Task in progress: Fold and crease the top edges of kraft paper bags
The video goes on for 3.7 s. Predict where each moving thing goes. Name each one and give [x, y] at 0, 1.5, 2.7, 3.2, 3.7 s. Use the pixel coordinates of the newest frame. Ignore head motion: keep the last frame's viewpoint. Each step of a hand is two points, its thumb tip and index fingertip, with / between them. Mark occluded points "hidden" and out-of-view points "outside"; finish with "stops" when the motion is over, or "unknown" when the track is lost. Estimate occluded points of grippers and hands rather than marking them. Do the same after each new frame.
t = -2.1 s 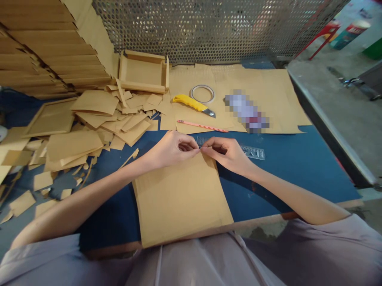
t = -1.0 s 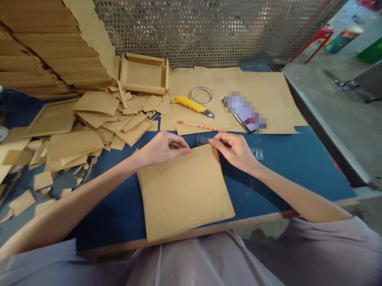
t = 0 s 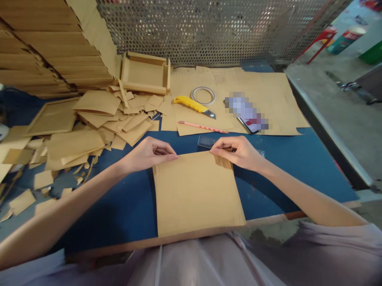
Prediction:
kraft paper bag: [198, 193] [196, 194] [203, 186] stops
clear plastic ruler: [232, 149] [230, 149] [223, 140] [214, 147] [239, 149]
left hand: [178, 158]/[177, 161] [168, 160]/[170, 156] [188, 173]/[198, 159] [187, 173]/[197, 161] [186, 172]/[199, 162]
right hand: [211, 151]/[214, 156] [221, 146]/[220, 144] [217, 140]/[217, 139] [206, 146]/[211, 148] [225, 142]/[235, 145]

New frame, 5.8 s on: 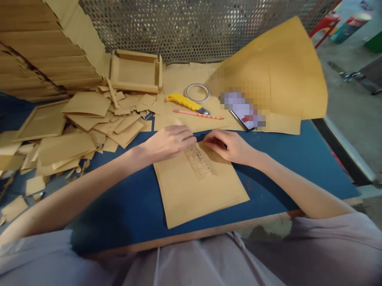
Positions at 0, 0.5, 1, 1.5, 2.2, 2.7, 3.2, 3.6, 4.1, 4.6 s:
kraft paper bag: [198, 183] [198, 183] [199, 182] [198, 183] [197, 181] [190, 183] [190, 182] [191, 173] [193, 166] [190, 167]
clear plastic ruler: [192, 152] [184, 155] [172, 161] [143, 174] [138, 177] stops
right hand: [207, 145]/[206, 145] [207, 147]/[208, 146] [207, 148]/[207, 146] [207, 150]/[207, 145] [201, 156]/[208, 151] [204, 153]/[200, 154] [203, 146]/[197, 141] [203, 144]/[202, 126] [208, 135]/[208, 118] [210, 133]/[210, 113]

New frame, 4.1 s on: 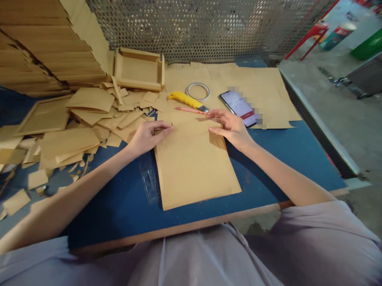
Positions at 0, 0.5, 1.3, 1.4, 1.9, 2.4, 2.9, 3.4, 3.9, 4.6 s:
kraft paper bag: [195, 160] [192, 160] [191, 159] [191, 159] [195, 163] [197, 165] [198, 172] [199, 177] stops
left hand: [175, 130]/[173, 132] [170, 127]/[169, 130] [167, 126]/[166, 125] [167, 126]/[166, 125] [173, 132]/[174, 129] [181, 141]/[180, 122] [185, 143]/[184, 131] [185, 142]/[184, 134] [184, 141]/[183, 136] [180, 140]/[181, 141]
right hand: [209, 130]/[209, 115] [212, 128]/[211, 109] [214, 126]/[217, 109] [213, 125]/[217, 109] [202, 143]/[197, 123] [205, 142]/[200, 128] [193, 147]/[186, 133] [188, 148]/[185, 135] [192, 144]/[191, 144] [202, 146]/[200, 145]

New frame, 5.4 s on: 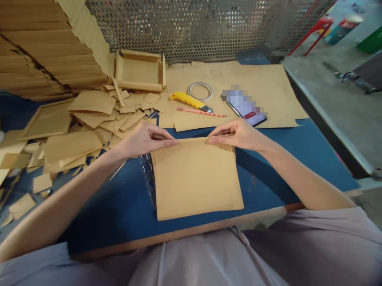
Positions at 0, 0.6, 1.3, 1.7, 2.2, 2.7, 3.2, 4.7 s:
kraft paper bag: [196, 176] [192, 188] [189, 183] [189, 186] [187, 191] [185, 191] [183, 195] [191, 181]
left hand: [179, 145]/[178, 145] [188, 151]/[188, 152] [185, 147]/[186, 149] [188, 149]/[188, 150] [192, 148]/[192, 150] [192, 147]/[192, 148] [194, 150]/[194, 152] [189, 147]/[186, 148]
right hand: [209, 144]/[205, 143] [201, 148]/[200, 150] [203, 142]/[203, 145] [201, 143]/[203, 147] [196, 148]/[196, 149] [201, 143]/[198, 146] [196, 149]/[196, 151] [210, 131]/[209, 137]

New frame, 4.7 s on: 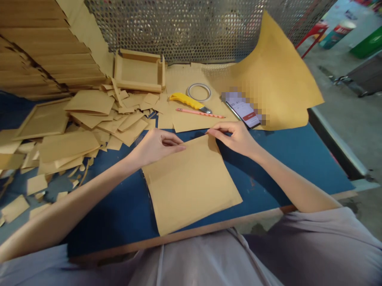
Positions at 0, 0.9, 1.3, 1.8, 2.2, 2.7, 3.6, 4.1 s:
kraft paper bag: [190, 183] [209, 185] [210, 188] [211, 181] [211, 183] [211, 187] [211, 194] [205, 185]
left hand: [188, 149]/[185, 149] [192, 153]/[191, 154] [193, 152]/[194, 153] [188, 150]/[188, 147] [188, 150]/[188, 150] [188, 153]/[187, 156] [191, 155]/[190, 159] [187, 149]/[185, 153]
right hand: [209, 132]/[209, 138] [205, 147]/[200, 148] [201, 150]/[193, 152] [205, 147]/[197, 148] [203, 148]/[199, 149] [202, 150]/[201, 154] [199, 155]/[196, 157] [207, 146]/[209, 149]

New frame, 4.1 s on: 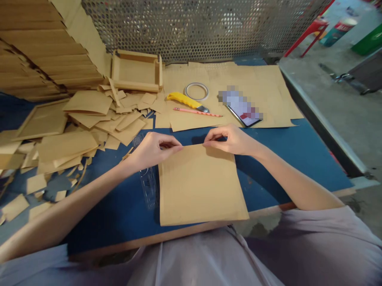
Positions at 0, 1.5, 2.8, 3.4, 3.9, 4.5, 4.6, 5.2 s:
clear plastic ruler: [146, 172] [146, 172] [146, 172] [146, 172] [146, 172] [138, 180] [140, 179] [158, 176]
left hand: [183, 148]/[182, 152] [178, 153]/[178, 149] [165, 153]/[166, 149] [171, 171]/[179, 159] [161, 176]/[173, 163] [123, 181]/[144, 172] [124, 182]/[144, 173] [139, 163]/[159, 159]
right hand: [204, 145]/[206, 148] [212, 147]/[213, 149] [214, 140]/[216, 140] [215, 139]/[211, 137] [195, 164]/[179, 151] [195, 164]/[179, 152] [195, 163]/[180, 152] [196, 163]/[184, 152]

